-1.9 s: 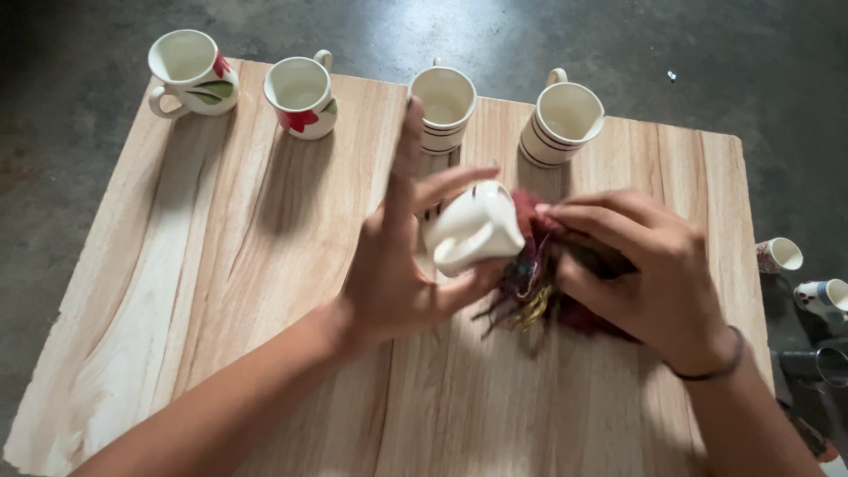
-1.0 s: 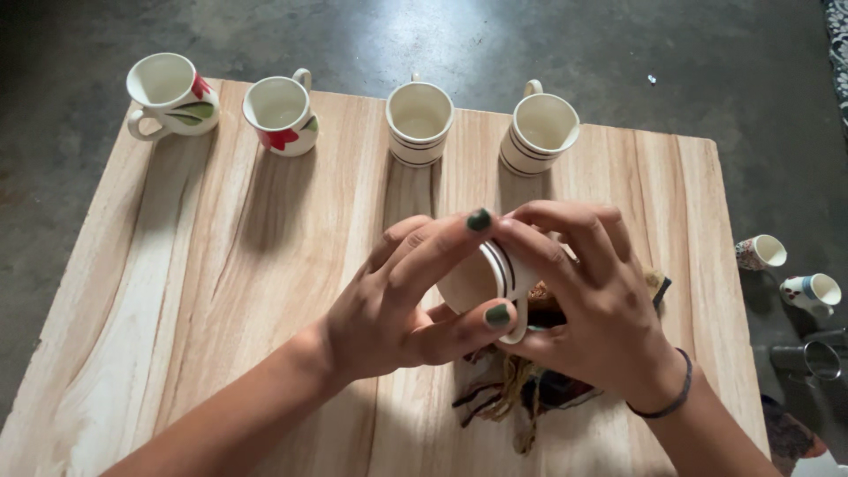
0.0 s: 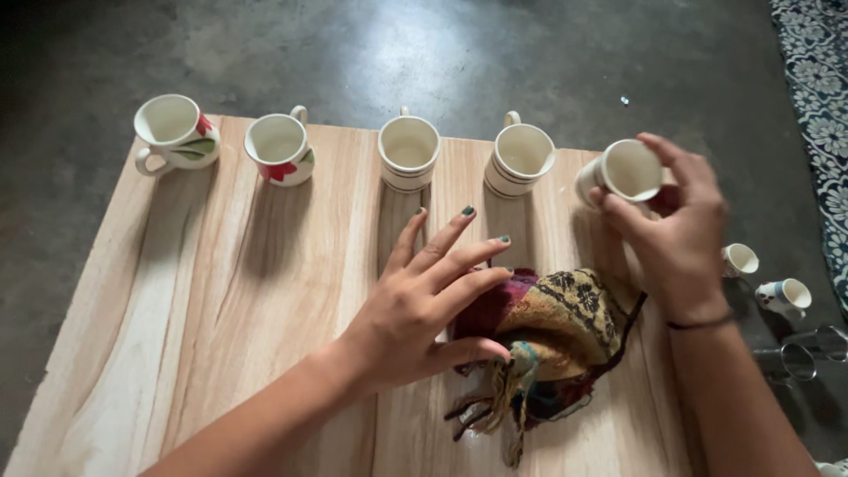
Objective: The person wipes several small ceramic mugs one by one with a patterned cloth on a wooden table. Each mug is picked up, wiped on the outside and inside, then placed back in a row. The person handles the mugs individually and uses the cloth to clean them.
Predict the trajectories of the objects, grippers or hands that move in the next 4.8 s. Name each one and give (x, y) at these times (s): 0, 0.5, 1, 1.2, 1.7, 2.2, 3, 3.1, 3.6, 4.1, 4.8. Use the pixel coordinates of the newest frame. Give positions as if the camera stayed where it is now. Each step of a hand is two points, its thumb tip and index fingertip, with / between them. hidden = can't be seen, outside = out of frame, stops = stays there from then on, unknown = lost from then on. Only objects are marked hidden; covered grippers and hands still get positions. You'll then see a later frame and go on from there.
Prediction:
cream mug with dark stripes: (619, 178) (606, 167) (595, 160) stops
small mug with red and black floral pattern: (738, 261) (738, 261) (738, 261) (738, 261) (738, 261) (751, 273) outside outside (506, 221) (434, 231) (387, 226)
patterned maroon and ochre cloth: (546, 342) (546, 342) (546, 342) (546, 342) (546, 342) (546, 342) (546, 342) (546, 342) (546, 342) (546, 342) (520, 342)
left hand: (504, 357)/(500, 274) (498, 338)/(493, 277) (487, 312)/(493, 261) (487, 299)/(494, 239) (475, 286)/(481, 222) (476, 294)/(484, 231) (461, 272)/(487, 232) (451, 273)/(478, 237) (404, 233)/(418, 182) (429, 275)/(419, 195) (373, 237)/(388, 190)
right hand: (594, 196)/(637, 138) (577, 178)/(627, 132) (690, 227)/(746, 180) (751, 263)/(778, 241) (705, 300)/(724, 273) (709, 298)/(709, 278) (826, 238)/(819, 223) outside/(844, 200) (505, 269)/(493, 251) (453, 299)/(442, 281) (463, 374)/(423, 283)

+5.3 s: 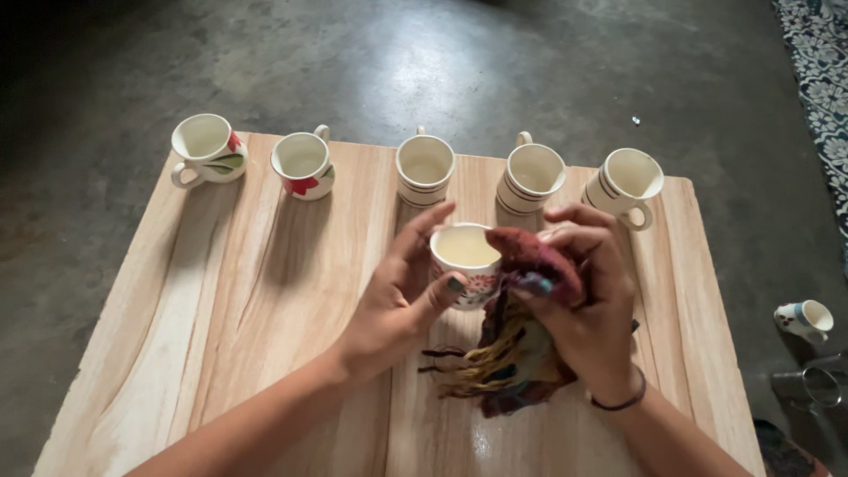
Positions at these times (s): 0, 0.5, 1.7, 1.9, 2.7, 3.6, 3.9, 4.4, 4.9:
small mug with red and black floral pattern: (466, 264) (455, 245) (439, 248) (457, 253) (445, 248) (448, 253) (452, 262) (467, 275) (452, 262)
patterned maroon and ochre cloth: (526, 325) (491, 344) (502, 339) (517, 326) (502, 349) (519, 388) (528, 324) (534, 353) (537, 355)
left hand: (456, 282)/(452, 205) (442, 270)/(455, 214) (456, 293)/(443, 205) (457, 297)/(452, 212) (449, 281)/(445, 209) (415, 246)/(448, 214) (435, 268)/(459, 217) (471, 320)/(467, 224) (455, 306)/(451, 213)
right hand: (515, 282)/(547, 242) (494, 323)/(487, 286) (494, 291)/(505, 249) (510, 276)/(540, 220) (519, 299)/(498, 263) (487, 355)/(480, 322) (558, 263)/(568, 209) (533, 297)/(515, 269) (555, 243)/(514, 251)

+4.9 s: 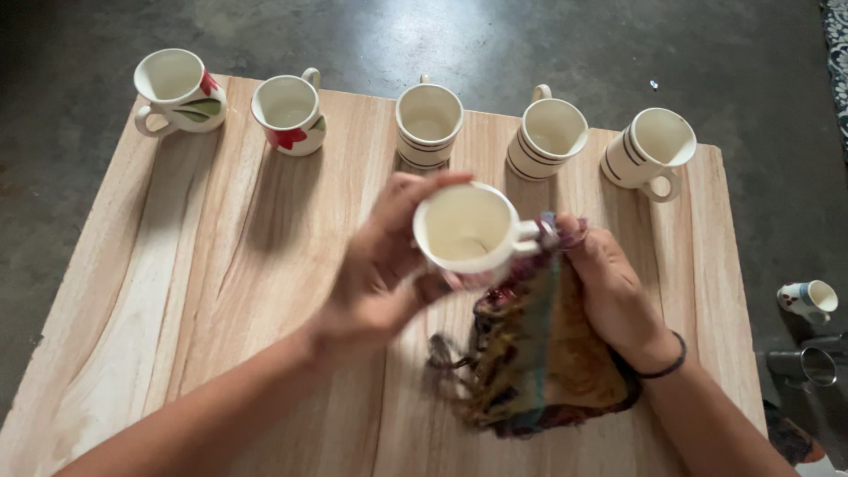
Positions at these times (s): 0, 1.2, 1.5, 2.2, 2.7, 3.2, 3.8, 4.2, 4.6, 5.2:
small mug with red and black floral pattern: (468, 235) (471, 216) (463, 208) (462, 234) (452, 232) (423, 216) (452, 224) (447, 214) (458, 220) (453, 213)
patterned maroon and ochre cloth: (546, 338) (496, 334) (511, 323) (516, 331) (513, 334) (522, 323) (509, 341) (502, 325) (529, 290) (502, 304)
left hand: (471, 284)/(469, 180) (466, 258)/(472, 190) (458, 244)/(455, 173) (471, 271)/(452, 196) (429, 230)/(448, 174) (425, 252)/(409, 157) (435, 244)/(434, 170) (407, 208)/(438, 168) (461, 247)/(447, 174) (466, 248)/(453, 173)
right hand: (579, 219)/(530, 227) (503, 287)/(515, 241) (531, 243)/(530, 194) (515, 244)/(517, 215) (491, 282)/(496, 207) (501, 266)/(506, 197) (510, 258)/(509, 240) (520, 250)/(515, 236) (549, 217)/(551, 199) (522, 244)/(547, 203)

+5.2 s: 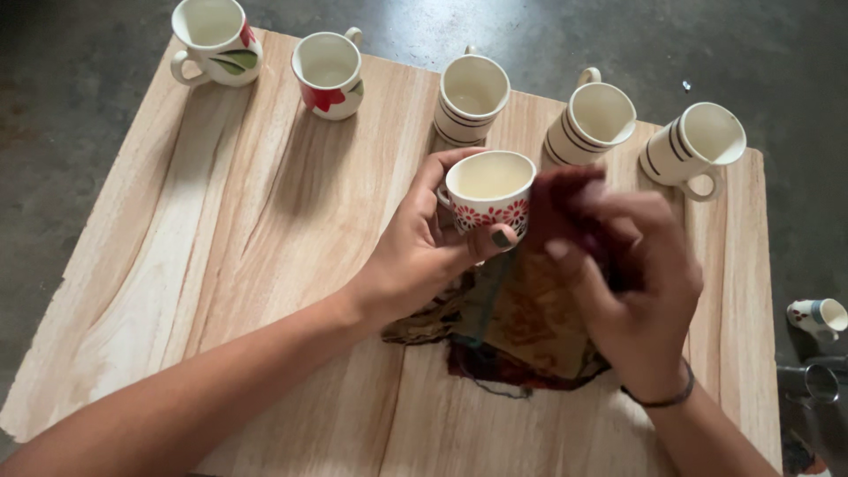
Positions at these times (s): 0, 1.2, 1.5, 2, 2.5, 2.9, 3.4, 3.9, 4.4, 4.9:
small mug with red and black floral pattern: (490, 196) (520, 184) (516, 205) (496, 206) (510, 202) (502, 191) (497, 190) (517, 199) (510, 195) (511, 182)
patterned maroon and ochre cloth: (533, 294) (543, 290) (546, 291) (519, 313) (546, 332) (549, 306) (534, 304) (533, 315) (536, 322) (561, 349)
left hand: (505, 233)/(491, 155) (474, 202)/(482, 141) (493, 230)/(504, 161) (474, 233)/(480, 168) (489, 229)/(479, 156) (464, 192)/(486, 151) (473, 194)/(472, 152) (503, 237)/(492, 146) (517, 254)/(496, 137) (530, 272)/(495, 135)
right hand: (559, 235)/(593, 194) (593, 233)/(614, 188) (581, 230)/(599, 186) (527, 263)/(531, 230) (545, 269)/(542, 232) (565, 233)/(572, 196) (556, 240)/(559, 205) (552, 257)/(554, 223) (552, 259)/(564, 227) (554, 249)/(552, 233)

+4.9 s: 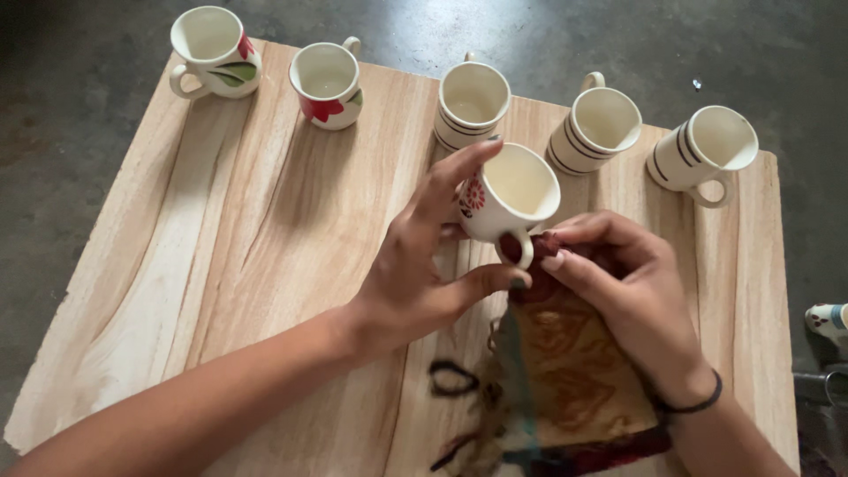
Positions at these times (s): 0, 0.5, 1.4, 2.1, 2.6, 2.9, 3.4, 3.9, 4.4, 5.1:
small mug with red and black floral pattern: (507, 193) (507, 220) (496, 210) (496, 200) (494, 207) (491, 210) (486, 207) (492, 211) (484, 211) (492, 216)
patterned maroon and ochre cloth: (563, 360) (547, 332) (552, 333) (553, 340) (531, 350) (542, 333) (542, 337) (553, 329) (545, 345) (532, 358)
left hand: (528, 284)/(490, 147) (523, 280)/(503, 161) (516, 285)/(487, 151) (502, 276)/(479, 140) (479, 220)/(486, 163) (481, 233)/(480, 167) (484, 232)/(480, 168) (483, 270)/(490, 154) (474, 266)/(473, 162) (493, 275)/(482, 164)
right hand: (555, 259)/(553, 242) (546, 281)/(548, 268) (571, 257)/(587, 238) (569, 255)/(579, 238) (533, 277)/(541, 251) (574, 246)/(579, 218) (578, 247)/(571, 227) (580, 235)/(576, 221) (577, 247)/(569, 232) (540, 268)/(550, 242)

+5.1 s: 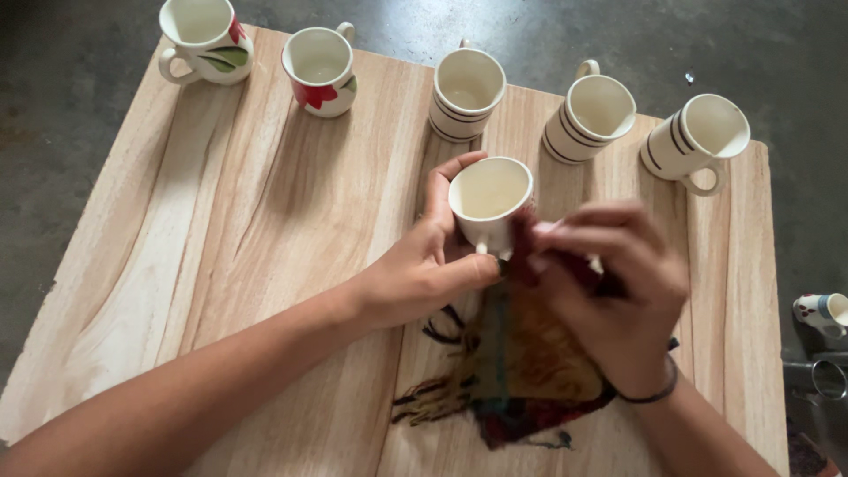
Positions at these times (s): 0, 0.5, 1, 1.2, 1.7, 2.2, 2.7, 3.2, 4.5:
small mug with red and black floral pattern: (493, 204) (511, 202) (508, 209) (500, 216) (501, 217) (496, 208) (493, 190) (510, 214) (516, 226)
patterned maroon and ochre cloth: (533, 344) (540, 346) (551, 311) (534, 328) (529, 317) (536, 308) (543, 313) (562, 307) (562, 318)
left hand: (494, 263)/(483, 153) (515, 270)/(492, 150) (471, 205)/(506, 166) (450, 184)/(505, 174) (488, 233)/(505, 162) (497, 231)/(489, 157) (461, 210)/(478, 145) (505, 251)/(498, 144) (504, 262)/(464, 106)
right hand: (541, 256)/(551, 230) (536, 264)/(550, 243) (580, 221)/(592, 200) (561, 246)/(580, 225) (560, 227)/(576, 192) (551, 245)/(568, 207) (551, 240)/(561, 199) (570, 219)/(576, 186) (587, 244)/(572, 222)

